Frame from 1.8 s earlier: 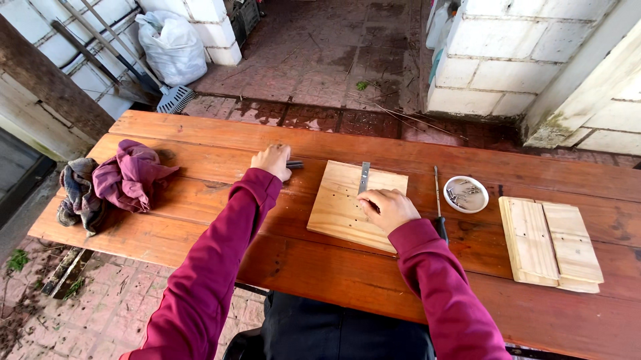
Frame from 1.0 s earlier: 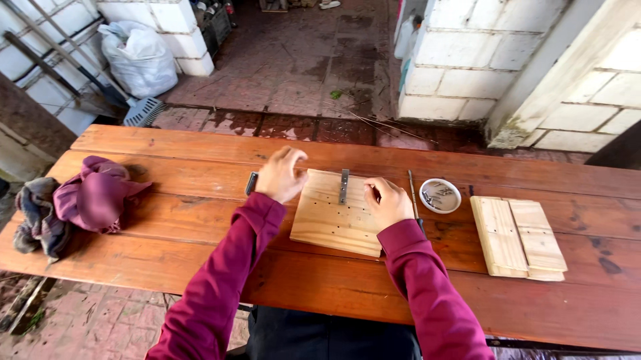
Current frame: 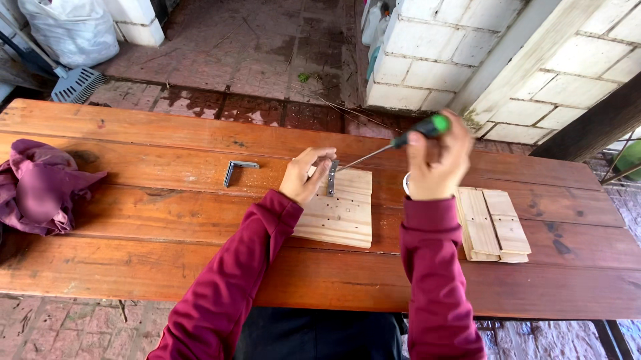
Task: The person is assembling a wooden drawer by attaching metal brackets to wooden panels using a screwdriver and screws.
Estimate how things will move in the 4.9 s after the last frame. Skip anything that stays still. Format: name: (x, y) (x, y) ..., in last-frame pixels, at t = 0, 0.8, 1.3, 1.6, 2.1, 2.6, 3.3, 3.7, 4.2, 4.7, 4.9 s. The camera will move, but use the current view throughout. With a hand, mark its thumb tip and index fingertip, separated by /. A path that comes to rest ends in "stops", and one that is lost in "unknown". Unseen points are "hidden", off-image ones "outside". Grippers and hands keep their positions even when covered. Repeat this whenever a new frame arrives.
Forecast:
green and black screwdriver: (399, 142) (357, 149) (354, 146) (356, 145) (361, 152) (357, 145) (350, 143) (349, 150) (347, 147) (337, 144) (339, 140)
left hand: (330, 164)/(334, 150) (343, 186)/(346, 178) (342, 187)/(344, 181) (342, 186)/(343, 179) (343, 187)/(344, 181) (342, 186)/(340, 180) (341, 181)/(342, 175) (341, 185)/(339, 179) (340, 182)/(338, 178) (339, 179)/(335, 175) (339, 177)/(340, 176)
right hand: (410, 134)/(443, 119) (349, 153)/(359, 141) (346, 152)/(350, 150) (352, 148)/(343, 147) (342, 152)/(339, 152) (343, 152)/(354, 144) (348, 151)/(348, 145) (352, 153)/(340, 146) (338, 157)/(345, 143) (329, 161)/(330, 158) (331, 159)/(328, 152)

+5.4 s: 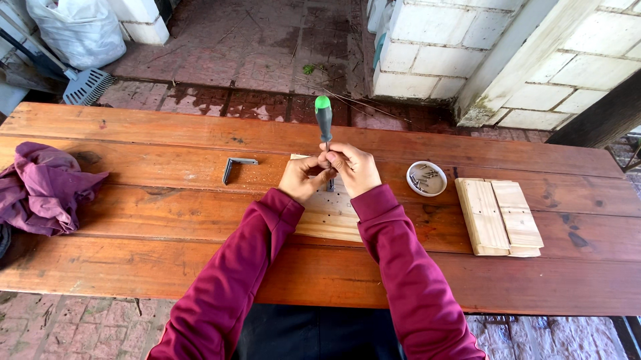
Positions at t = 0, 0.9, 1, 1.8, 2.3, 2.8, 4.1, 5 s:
green and black screwdriver: (325, 133) (396, 164) (400, 180) (386, 177) (386, 177) (386, 177) (386, 177) (386, 182)
left hand: (338, 171)/(336, 171) (333, 191)/(333, 187) (335, 191)/(333, 186) (337, 187)/(332, 182) (342, 175)/(342, 173) (340, 178)/(342, 177) (359, 243)/(363, 223) (321, 179)/(322, 162)
right hand: (324, 156)/(319, 151) (398, 178)/(402, 176) (398, 198)/(404, 193) (347, 183)/(342, 177) (346, 176)/(346, 168) (345, 179)/(343, 178) (429, 179)/(426, 180) (379, 183)/(391, 169)

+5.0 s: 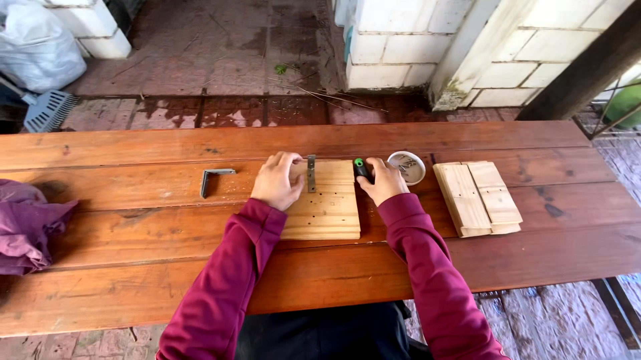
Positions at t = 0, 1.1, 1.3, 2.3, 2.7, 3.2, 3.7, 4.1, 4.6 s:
green and black screwdriver: (364, 176) (322, 142) (322, 143) (320, 140) (317, 141) (314, 139) (310, 142) (314, 141) (315, 137)
left hand: (299, 180)/(298, 163) (308, 171)/(313, 167) (308, 171)/(313, 167) (310, 173)/(313, 168) (310, 175)/(312, 169) (308, 171)/(309, 165) (309, 170)/(311, 164) (306, 172)/(307, 165) (312, 169)/(313, 163)
right hand: (358, 177)/(367, 162) (318, 145)/(346, 117) (315, 147)/(341, 120) (311, 145)/(316, 129) (307, 147)/(303, 130) (316, 141)/(306, 134) (311, 145)/(301, 141) (311, 146)/(309, 142) (317, 141)/(306, 135)

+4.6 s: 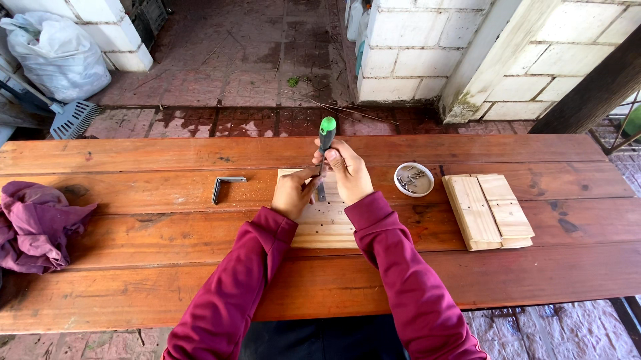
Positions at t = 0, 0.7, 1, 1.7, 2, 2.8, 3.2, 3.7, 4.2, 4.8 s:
green and black screwdriver: (324, 145) (329, 146) (325, 146) (321, 143) (320, 146) (317, 140) (345, 125) (376, 193) (382, 190) (382, 190)
left hand: (322, 177)/(323, 172) (317, 179)/(321, 174) (321, 178)/(324, 172) (319, 176)/(324, 171) (319, 176)/(320, 172) (317, 180)/(313, 173) (319, 184)/(320, 180) (320, 188)/(321, 181) (315, 191)/(315, 182) (318, 195)/(313, 181)
right hand: (327, 149)/(316, 143) (320, 156)/(322, 143) (324, 152)/(317, 145) (316, 158)/(322, 153) (313, 161)/(317, 156) (316, 159)/(312, 155) (368, 154)/(368, 146) (395, 208)/(395, 200) (332, 180)/(332, 178) (321, 184)/(319, 182)

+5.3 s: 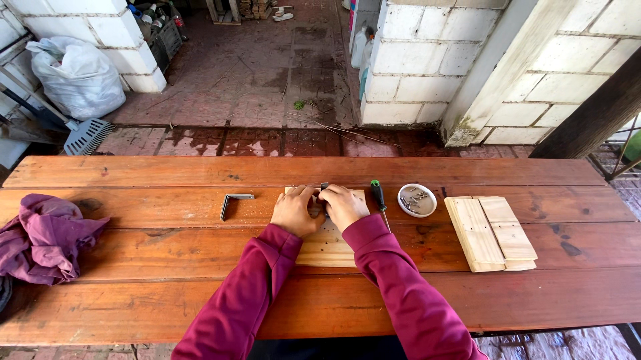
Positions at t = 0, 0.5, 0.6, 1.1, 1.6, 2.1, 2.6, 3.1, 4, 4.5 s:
right hand: (325, 203)/(321, 200) (325, 201)/(320, 199) (326, 201)/(319, 199) (338, 196)/(332, 196) (420, 193)/(421, 188) (410, 195)/(410, 191) (415, 199)/(415, 193) (420, 197)/(421, 193) (417, 197)/(415, 191) (414, 195)/(413, 188)

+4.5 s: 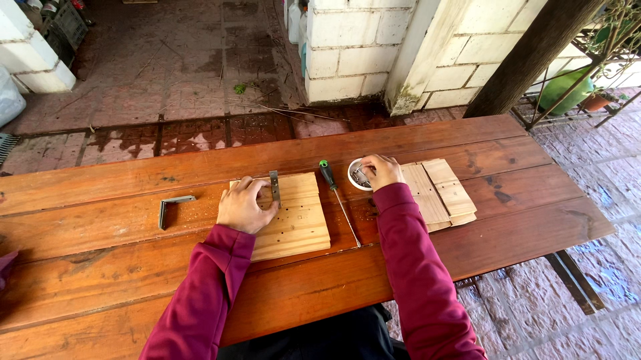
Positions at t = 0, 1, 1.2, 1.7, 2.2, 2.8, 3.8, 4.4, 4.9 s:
left hand: (275, 206)/(268, 187) (274, 205)/(267, 187) (275, 205)/(267, 187) (275, 205)/(267, 188) (275, 205)/(268, 188) (276, 205)/(268, 187) (276, 205)/(268, 187) (273, 204)/(264, 189) (263, 183)/(269, 176)
right hand: (363, 169)/(361, 162) (370, 171)/(367, 165) (370, 170)/(368, 166) (375, 165)/(371, 160) (360, 171)/(357, 163) (356, 170)/(352, 163) (356, 167)/(354, 163) (281, 177)/(273, 160) (282, 190)/(276, 184)

